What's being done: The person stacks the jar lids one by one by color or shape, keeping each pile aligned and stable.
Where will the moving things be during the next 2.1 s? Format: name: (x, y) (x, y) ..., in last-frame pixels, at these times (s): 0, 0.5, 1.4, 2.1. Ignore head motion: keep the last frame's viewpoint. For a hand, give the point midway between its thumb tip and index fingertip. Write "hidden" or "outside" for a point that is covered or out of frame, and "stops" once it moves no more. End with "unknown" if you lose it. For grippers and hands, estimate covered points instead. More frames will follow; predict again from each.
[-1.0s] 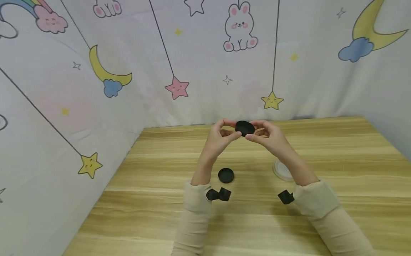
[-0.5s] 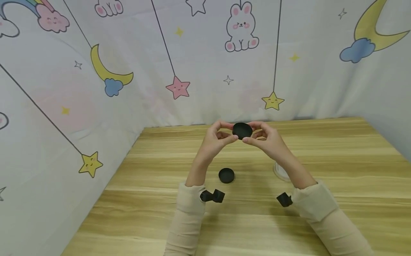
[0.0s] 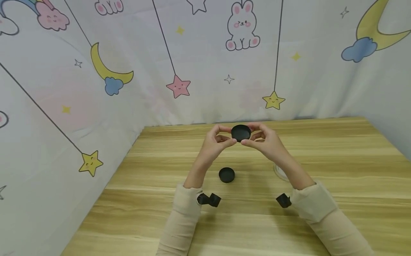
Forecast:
black round jar lid: (241, 133) (234, 140) (226, 166) (226, 172)
left hand: (230, 136) (225, 141) (220, 166) (220, 172)
right hand: (240, 134) (234, 141) (224, 164) (224, 171)

